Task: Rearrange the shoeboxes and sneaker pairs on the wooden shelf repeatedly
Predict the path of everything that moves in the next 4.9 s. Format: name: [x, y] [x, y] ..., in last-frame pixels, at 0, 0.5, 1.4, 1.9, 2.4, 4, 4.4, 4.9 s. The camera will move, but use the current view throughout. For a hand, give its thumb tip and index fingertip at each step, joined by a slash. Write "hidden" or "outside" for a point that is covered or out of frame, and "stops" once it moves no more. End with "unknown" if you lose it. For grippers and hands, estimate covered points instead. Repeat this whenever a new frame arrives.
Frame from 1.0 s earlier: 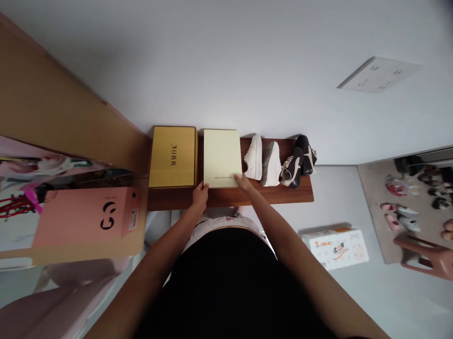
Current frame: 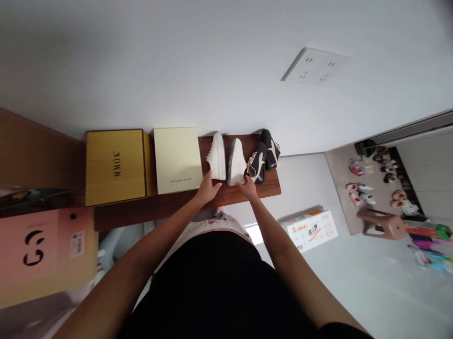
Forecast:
white sneaker: [236, 162] [237, 158] [231, 151] [229, 153] stops
black sneaker with cream laces: [257, 164] [257, 164] [257, 164] [257, 164] [256, 163] [253, 150] stops
left hand: [220, 185]/[214, 172] [224, 178]/[218, 170] [226, 172]/[223, 170] [219, 170]/[219, 170] [241, 176]/[241, 171] [261, 166]/[260, 165] [237, 181]/[236, 186] [126, 203]/[128, 205]
right hand: [238, 183]/[242, 177] [234, 181]/[236, 178] [230, 175]/[228, 171] [228, 173]/[226, 172] [261, 166]/[260, 163] [266, 167]/[266, 165] [262, 175]/[259, 173] [198, 197]/[199, 198]

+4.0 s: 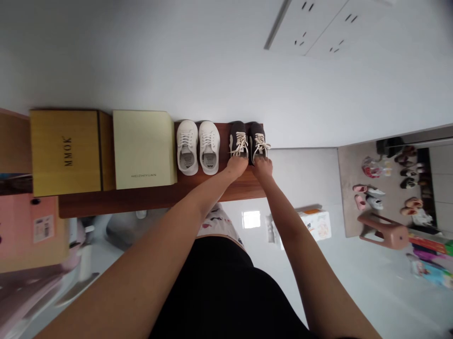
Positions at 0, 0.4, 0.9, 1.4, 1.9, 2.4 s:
yellow shoebox: [71, 153] [71, 153] [71, 153] [70, 158] [69, 164] hidden
cream shoebox: [144, 149] [144, 149] [144, 149] [136, 157] [146, 166] [154, 152]
left hand: [246, 166]/[245, 163] [205, 185]/[204, 190] [81, 196]/[82, 199] unknown
right hand: [252, 166]/[254, 163] [240, 179]/[239, 175] [164, 196]/[167, 196] [142, 183]/[159, 180] [134, 208]/[134, 208] [144, 194]/[145, 192]

